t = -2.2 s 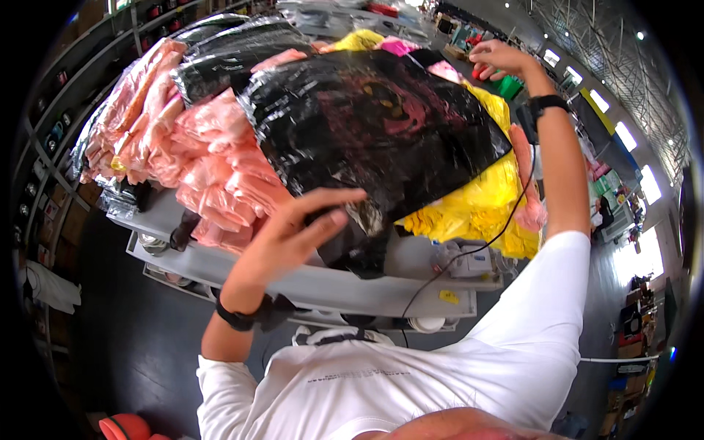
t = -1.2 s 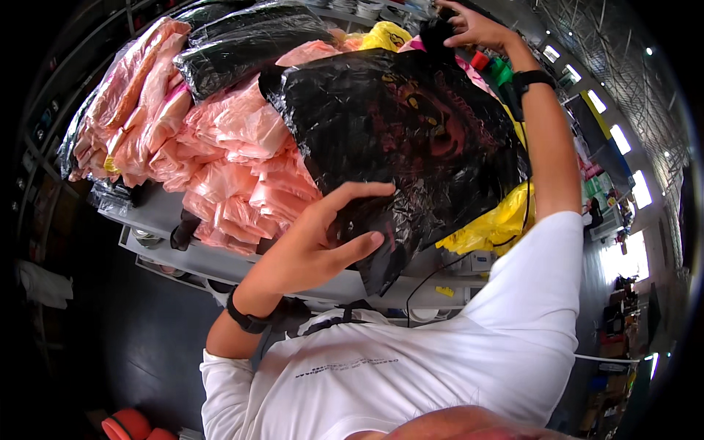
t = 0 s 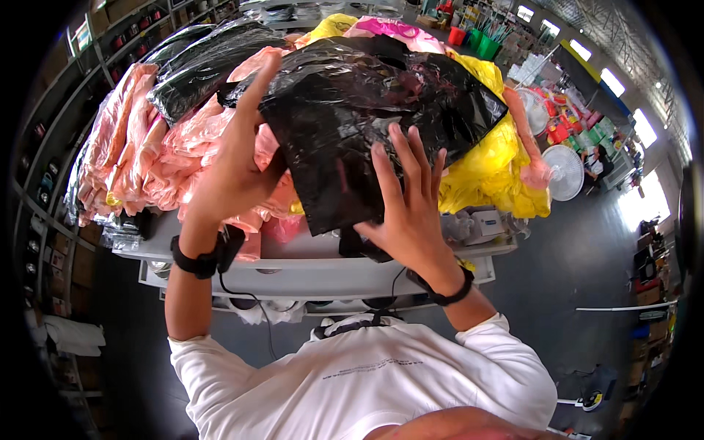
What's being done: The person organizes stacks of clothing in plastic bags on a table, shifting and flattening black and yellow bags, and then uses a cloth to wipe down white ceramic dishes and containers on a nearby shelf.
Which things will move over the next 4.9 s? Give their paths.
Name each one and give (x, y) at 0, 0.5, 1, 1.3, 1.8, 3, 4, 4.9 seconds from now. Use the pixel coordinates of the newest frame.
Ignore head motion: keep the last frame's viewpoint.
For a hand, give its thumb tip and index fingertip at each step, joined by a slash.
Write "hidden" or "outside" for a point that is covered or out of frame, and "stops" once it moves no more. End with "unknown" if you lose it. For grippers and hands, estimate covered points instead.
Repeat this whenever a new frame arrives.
black printed plastic bag bundle: (363, 121) (371, 117) (376, 99) (373, 95) (450, 78) (447, 98) (445, 111) (425, 101)
left hand: (283, 161)/(276, 66) (248, 106)/(252, 44) outside (230, 39)/(239, 16) outside (396, 0)/outside (401, 77)/(382, 51) (344, 40)/(327, 37)
right hand: (356, 222)/(373, 148) (421, 180)/(416, 145) (378, 175)/(359, 121) (398, 141)/(389, 152) (468, 102)/(447, 101) (462, 92)/(437, 117) (480, 133)/(506, 100) (415, 158)/(417, 131)

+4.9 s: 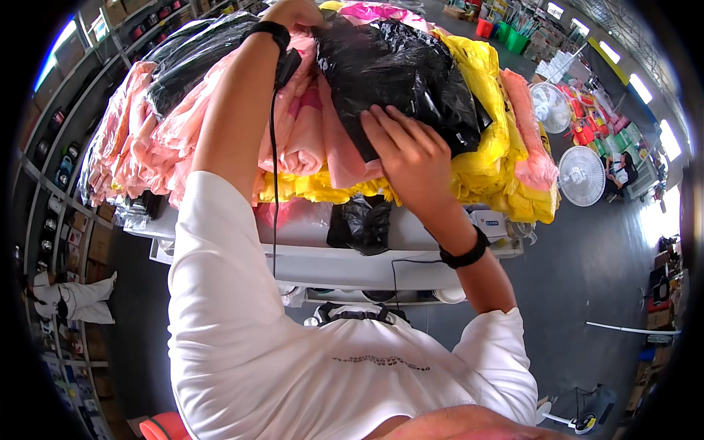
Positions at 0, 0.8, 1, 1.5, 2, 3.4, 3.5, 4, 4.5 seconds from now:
black printed plastic bag bundle: (398, 86) (398, 92) (409, 102) (418, 92) (427, 100) (424, 90) (415, 91) (431, 86) (433, 98)
left hand: (329, 27)/(316, 25) (311, 97)/(353, 64) (312, 99)/(355, 69) (371, 49)/(394, 37) (437, 47)/(433, 32) (348, 20)/(377, 32) (337, 33)/(367, 32) (384, 100)/(430, 68) (379, 70)/(404, 53)
right hand: (374, 148)/(375, 118) (464, 128)/(459, 95) (438, 78)/(420, 53) (424, 94)/(388, 64) (440, 114)/(436, 104) (425, 155)/(442, 100) (430, 161)/(443, 106) (440, 144)/(446, 103) (436, 91)/(435, 77)

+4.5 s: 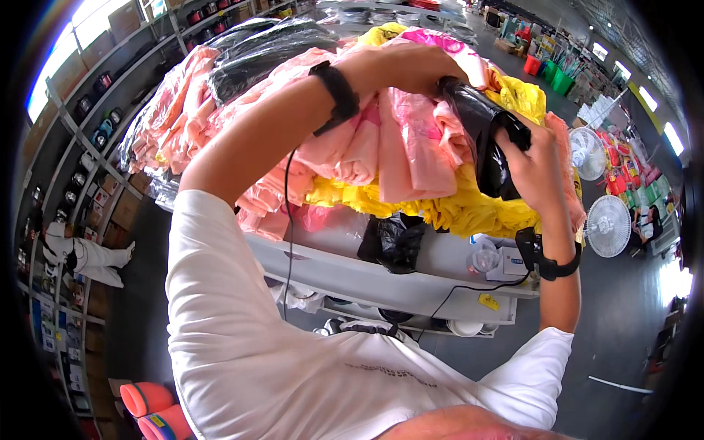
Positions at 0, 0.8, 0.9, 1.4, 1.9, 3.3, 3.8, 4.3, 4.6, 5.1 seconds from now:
black printed plastic bag bundle: (487, 134) (297, 73) (292, 73) (268, 92) (259, 86) (263, 57) stops
folded yellow plastic bag bundle: (523, 101) (523, 101) (523, 101) (523, 101) (523, 101) (523, 101) (522, 145) (526, 133) (608, 134) (554, 162)
left hand: (441, 100)/(465, 87) (274, 54)/(285, 47) (279, 46)/(283, 61) (245, 91)/(252, 81) (225, 96)/(233, 77) (261, 146)/(279, 101) (301, 164)/(346, 130) (461, 149)/(484, 110) (460, 153)/(479, 111) (456, 152)/(481, 115)
right hand: (493, 128)/(493, 115) (260, 138)/(269, 87) (256, 137)/(261, 90) (267, 149)/(268, 121) (328, 68)/(313, 48) (542, 132)/(551, 119) (522, 130)/(530, 132) (541, 106)/(534, 102) (617, 107)/(602, 102) (559, 142)/(550, 139)

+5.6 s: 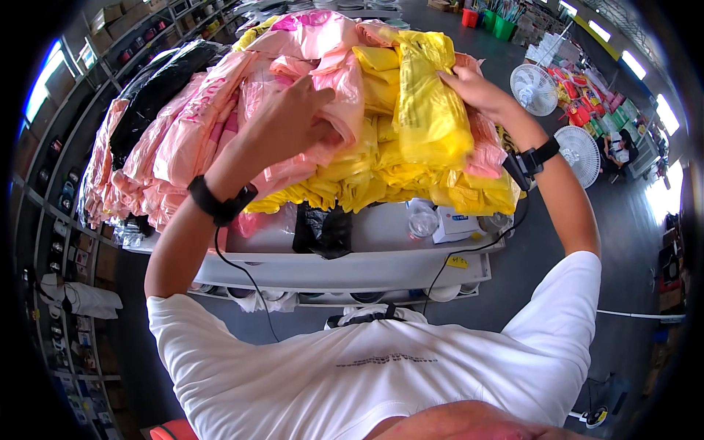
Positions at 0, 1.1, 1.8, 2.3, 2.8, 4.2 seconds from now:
left hand: (323, 126)/(328, 99) (351, 157)/(359, 103) (346, 151)/(361, 104) (461, 159)/(470, 99) (449, 172)/(466, 126) (319, 254)/(329, 245)
right hand: (437, 67)/(437, 69) (432, 98)/(415, 77) (523, 87)/(503, 77) (512, 158)/(512, 140) (501, 135)/(493, 135) (555, 213)/(551, 203)

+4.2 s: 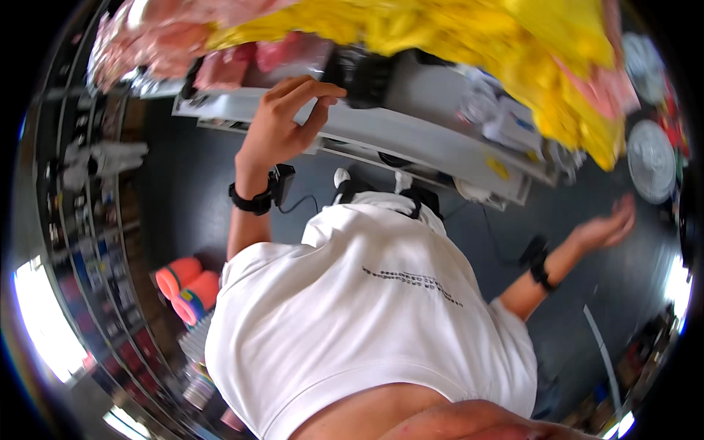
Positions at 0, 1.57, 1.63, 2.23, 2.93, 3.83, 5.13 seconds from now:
gray and blue cleaning cloth: (192, 77) (181, 75) (162, 83) (156, 87) (165, 96) (134, 104) (147, 92)
small white rounded container: hidden hidden hidden hidden (186, 45) (189, 54) (192, 65)
left hand: (324, 104)/(340, 94) (215, 87)/(212, 84) (215, 90)/(213, 84) (173, 101)/(173, 88) (180, 110)/(186, 105) (165, 104)/(166, 97) (180, 108)/(180, 98)
right hand: (626, 205)/(626, 189) (199, 114)/(186, 102) (193, 109)/(181, 96) (180, 94)/(180, 86) (198, 59)/(206, 53) (192, 57)/(199, 45) (186, 99)/(182, 87)

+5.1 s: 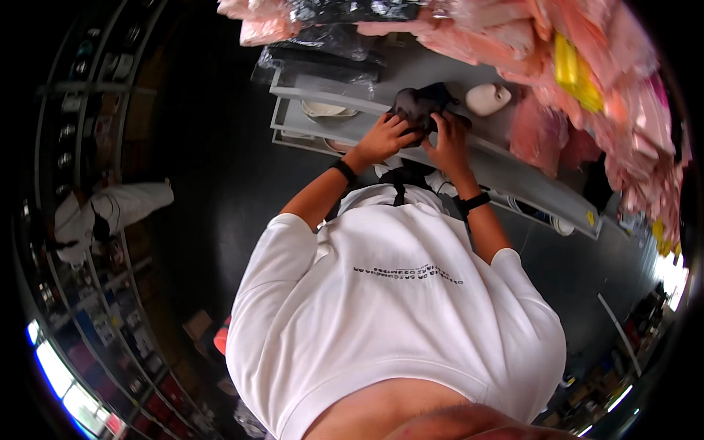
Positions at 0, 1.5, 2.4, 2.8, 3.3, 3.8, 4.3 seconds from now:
gray and blue cleaning cloth: (421, 108) (192, 96) outside outside outside hidden hidden
left hand: (400, 142)/(421, 130) (164, 103)/(163, 104) outside outside outside unknown
right hand: (428, 134)/(437, 116) (226, 102)/(230, 91) outside outside outside unknown

